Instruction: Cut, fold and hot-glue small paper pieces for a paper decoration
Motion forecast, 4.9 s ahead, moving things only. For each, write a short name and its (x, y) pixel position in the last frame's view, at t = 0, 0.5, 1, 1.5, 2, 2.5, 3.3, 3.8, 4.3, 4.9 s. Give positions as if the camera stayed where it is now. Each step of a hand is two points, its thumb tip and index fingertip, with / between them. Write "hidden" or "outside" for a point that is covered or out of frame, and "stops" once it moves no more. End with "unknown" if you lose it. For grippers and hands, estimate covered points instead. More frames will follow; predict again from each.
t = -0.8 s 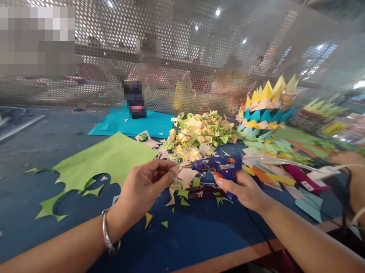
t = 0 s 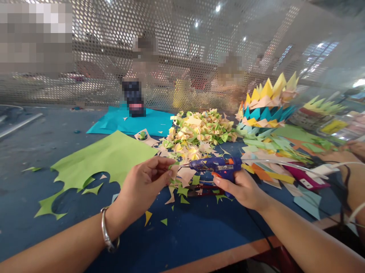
blue hot glue gun: (218, 167) (218, 168) (218, 170) (218, 171) (218, 170) (223, 158) (220, 157) (216, 159) (210, 161) (210, 161)
small green paper piece: (173, 168) (173, 176) (176, 178) (176, 178) (176, 177) (175, 166) (174, 169) (176, 174) (177, 176) (179, 177)
left hand: (177, 172)/(175, 166) (175, 175)/(174, 175) (175, 176)/(175, 177) (175, 176)/(174, 177) (174, 175)/(174, 176) (174, 172)/(170, 173) (175, 175)/(171, 166) (178, 180)/(173, 178) (177, 179)/(173, 175) (179, 181)/(177, 167)
right hand: (213, 180)/(224, 188) (213, 180)/(225, 190) (213, 182)/(220, 191) (214, 182)/(222, 192) (214, 182)/(221, 191) (215, 169)/(228, 181) (213, 160)/(221, 172) (200, 173)/(206, 173) (180, 178)/(183, 184) (183, 179)/(185, 185)

